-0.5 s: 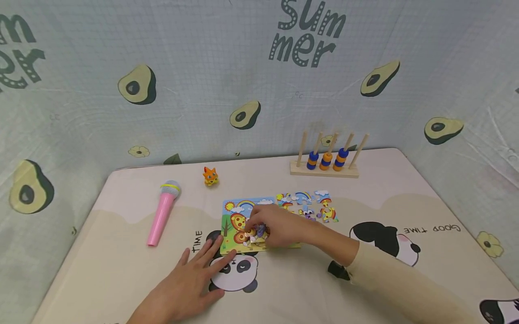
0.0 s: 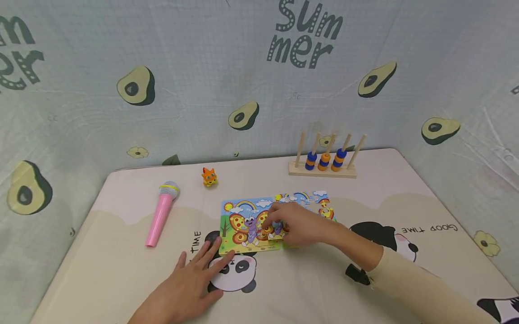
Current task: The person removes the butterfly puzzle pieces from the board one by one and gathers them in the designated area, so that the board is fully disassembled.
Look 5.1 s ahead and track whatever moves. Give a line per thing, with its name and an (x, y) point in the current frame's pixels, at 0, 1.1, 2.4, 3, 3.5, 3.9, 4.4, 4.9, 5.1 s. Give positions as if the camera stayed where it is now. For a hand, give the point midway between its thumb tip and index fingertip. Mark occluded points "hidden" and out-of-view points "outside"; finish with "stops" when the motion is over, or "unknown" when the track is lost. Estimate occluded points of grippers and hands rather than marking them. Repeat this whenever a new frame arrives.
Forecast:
puzzle piece with purple butterfly body: (276, 231) (304, 234) (310, 237) (310, 237) (310, 237) hidden hidden hidden hidden
right hand: (271, 234) (301, 236) (309, 239) (308, 240) (305, 239) (292, 239) (276, 235) (264, 237) (261, 236)

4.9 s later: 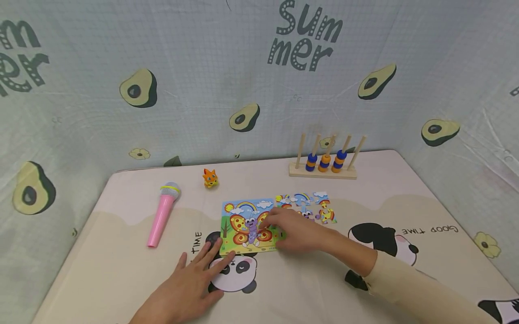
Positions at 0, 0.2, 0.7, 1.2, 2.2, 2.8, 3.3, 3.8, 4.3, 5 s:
corner puzzle piece with orange lower wing: (268, 240) (268, 240) (267, 239) (266, 237) (266, 238) (272, 235) (292, 232) (311, 232) (325, 233) (333, 234)
right hand: (264, 237) (262, 237) (260, 237) (260, 238) (258, 241) (266, 235) (286, 232) (307, 233) (318, 233) (329, 234)

